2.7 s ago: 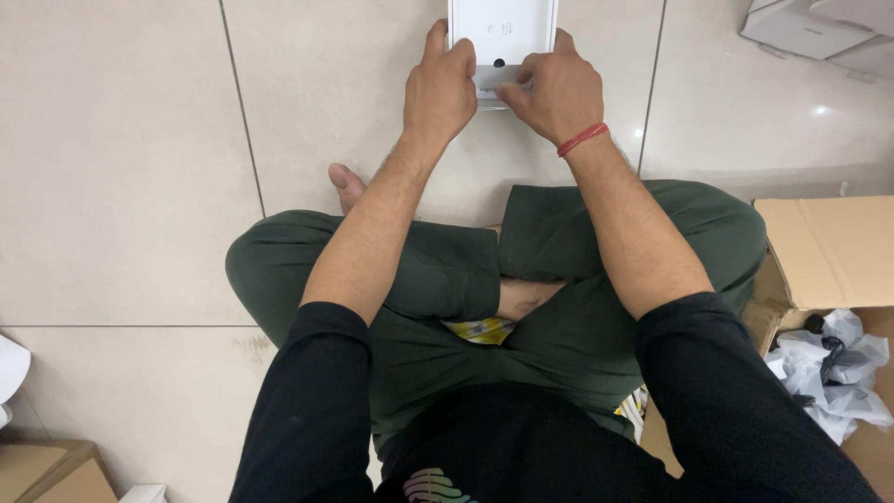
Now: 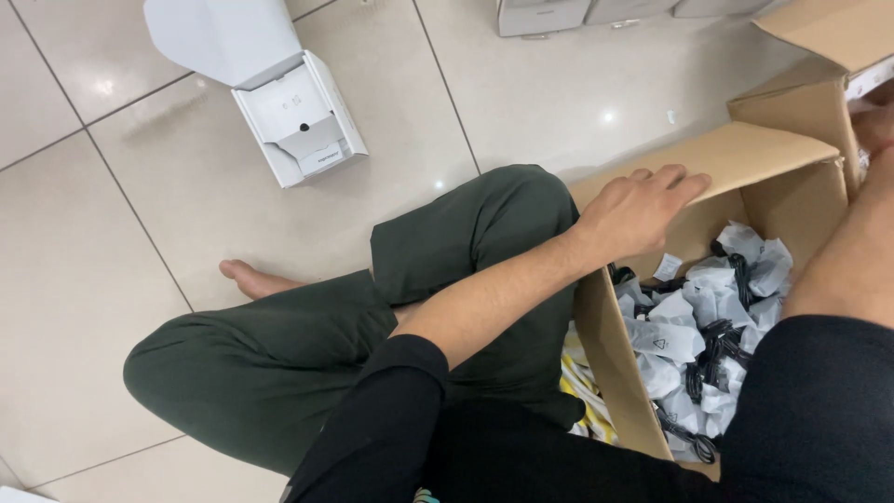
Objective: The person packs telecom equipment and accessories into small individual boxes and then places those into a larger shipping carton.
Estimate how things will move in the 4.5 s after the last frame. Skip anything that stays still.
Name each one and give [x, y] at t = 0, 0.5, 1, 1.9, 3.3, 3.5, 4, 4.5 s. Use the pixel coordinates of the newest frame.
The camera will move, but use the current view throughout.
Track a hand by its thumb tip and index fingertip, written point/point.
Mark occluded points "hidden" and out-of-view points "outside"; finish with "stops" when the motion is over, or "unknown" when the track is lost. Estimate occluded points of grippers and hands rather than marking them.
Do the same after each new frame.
white JioVoiceBox box: [299, 120] [299, 120] [299, 120] [334, 125] [351, 134] [350, 136] [354, 149] [354, 162]
QR code card: hidden [454, 90] [131, 167] [151, 144] [205, 153] [199, 155] [210, 164] [158, 192]
left hand: [653, 216]/[705, 174] [359, 181]/[356, 147] [242, 156]/[255, 153] [256, 150]/[228, 121] [281, 167]/[236, 121] [288, 162]/[226, 120] [290, 170]/[249, 124] [272, 155]/[260, 138]

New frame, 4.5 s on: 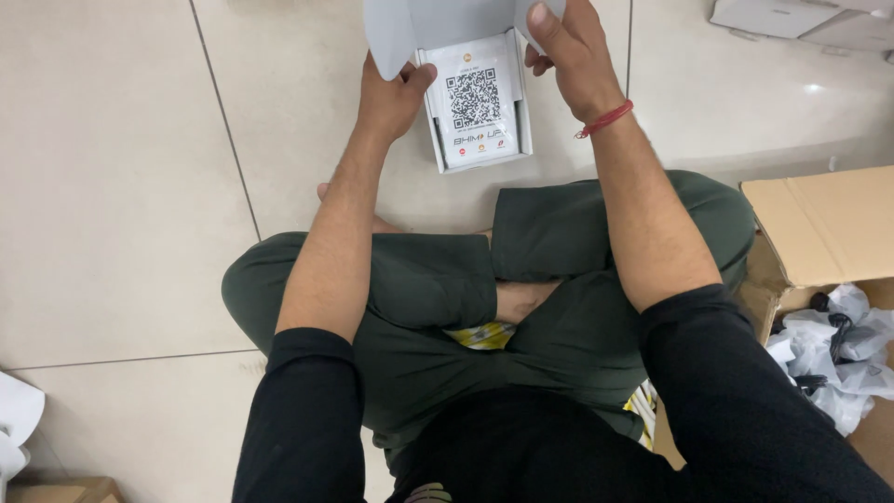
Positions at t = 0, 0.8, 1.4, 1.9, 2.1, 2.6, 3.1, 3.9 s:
white JioVoiceBox box: [475, 95] [494, 94] [504, 87] [483, 97] [485, 93] [477, 60] [473, 50] [473, 51]
left hand: [431, 68]/[420, 42] [471, 116]/[447, 22] [434, 95]/[447, 32] [447, 109]/[435, 36] [445, 104]/[426, 34] [458, 71]/[421, 54] [443, 67]/[434, 89] [443, 63]/[441, 90]
right hand: [526, 24]/outside [515, 92]/[515, 40] [559, 57]/[556, 20] [516, 93]/[537, 22] [511, 88]/[538, 16] [491, 93]/[532, 30] [491, 81]/[528, 39] [497, 129]/[531, 39]

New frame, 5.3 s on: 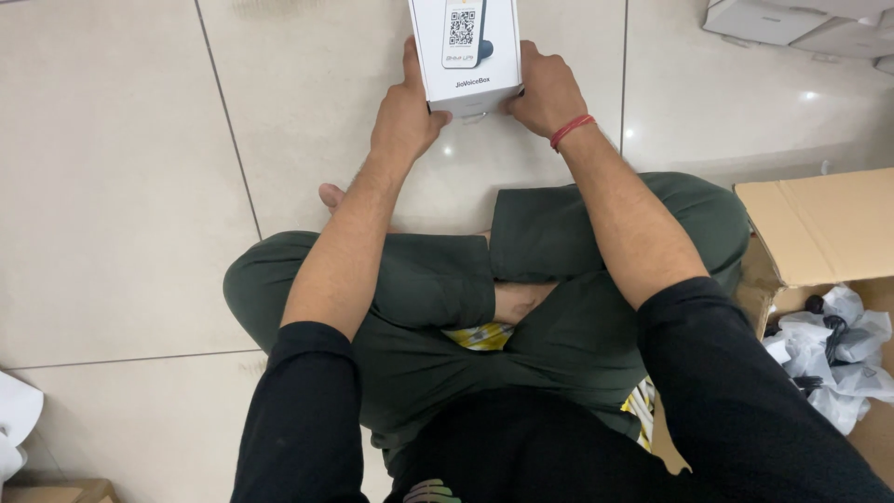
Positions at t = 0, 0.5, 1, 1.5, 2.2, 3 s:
white JioVoiceBox box: [467, 49] [467, 40] [478, 16] [465, 13] [470, 34] [509, 1]
left hand: [447, 120]/[404, 36] [441, 120]/[422, 58] [473, 102]/[435, 50] [438, 55]/[419, 54] [448, 64]/[420, 69] [451, 53]/[442, 35]
right hand: [507, 107]/[517, 57] [512, 105]/[526, 72] [487, 100]/[530, 68] [499, 43]/[522, 52] [509, 42]/[516, 47] [562, 14]/[559, 8]

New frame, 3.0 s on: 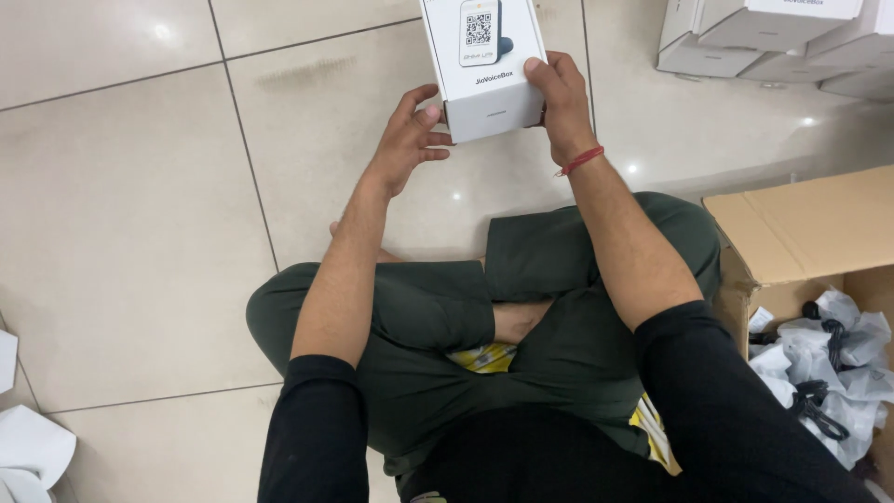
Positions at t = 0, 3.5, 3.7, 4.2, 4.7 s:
right hand: [529, 66]/[529, 61] [532, 143]/[539, 114] [532, 140]/[540, 111] [536, 139]/[543, 111] [541, 130]/[549, 105]

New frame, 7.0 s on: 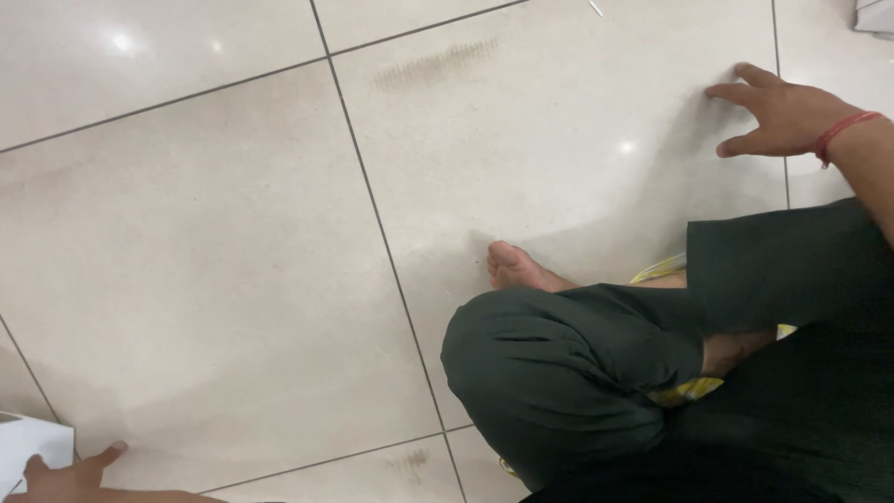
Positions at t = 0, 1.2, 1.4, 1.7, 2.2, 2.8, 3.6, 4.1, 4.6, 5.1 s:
white box with hinged lid: hidden [21, 130] [21, 130] [21, 130] [160, 147] outside [776, 42] [785, 39] [751, 40] [747, 40]
white box with hinged lid: hidden hidden hidden hidden [134, 234] [474, 134] [449, 173] stops
left hand: [113, 444]/[11, 469] [245, 257]/[170, 247] [233, 282]/[162, 282] [72, 322]/[38, 335] [262, 201]/[239, 189] [551, 136]/[537, 120] [722, 133]/[722, 94] [711, 127]/[658, 113] [686, 175]/[636, 112] [677, 151]/[627, 125]
right hand: [723, 154]/[719, 88] [694, 131]/[686, 88] [691, 122]/[682, 76] [697, 122]/[687, 75] [692, 121]/[681, 75] [709, 99]/[714, 33] [750, 60]/[752, 8] [752, 102]/[747, 95] [755, 47]/outside [739, 41]/outside

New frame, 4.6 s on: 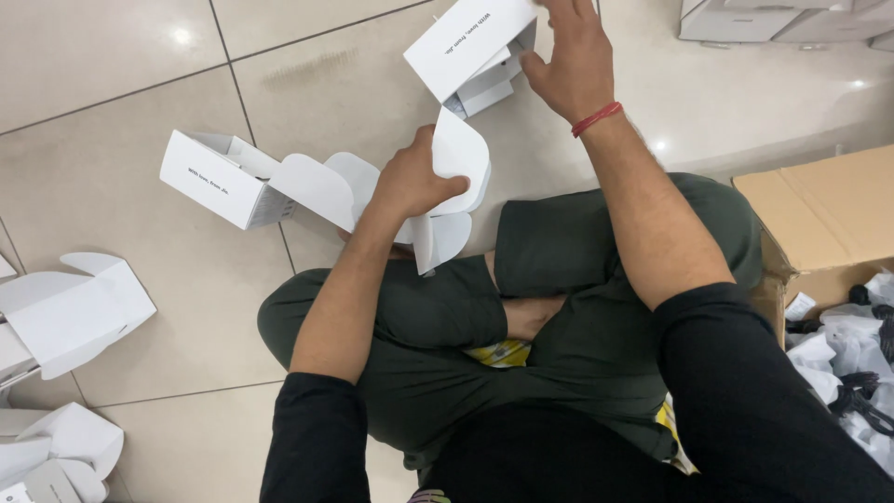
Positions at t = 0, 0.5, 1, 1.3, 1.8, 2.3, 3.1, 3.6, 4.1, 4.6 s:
white box with hinged lid: [472, 59] [480, 58] [471, 80] [456, 112] [459, 110] [453, 116] [456, 114] [449, 99] [452, 92] [465, 79]
left hand: [463, 182]/[427, 123] [451, 159]/[437, 133] [370, 95]/[353, 76] [446, 153]/[426, 86] [446, 158]/[430, 82] [436, 142]/[428, 96] [433, 114]/[420, 78] [441, 137]/[406, 70] [442, 128]/[404, 69] [460, 135]/[415, 71]
right hand: [527, 59]/[533, 13] [519, 53]/[516, 14] [511, 72]/[537, 89] [499, 138]/[488, 75] [515, 136]/[487, 60] [477, 111]/[489, 65] [492, 86]/[501, 61] [491, 110]/[481, 50] [504, 112]/[492, 35] [511, 107]/[510, 23]

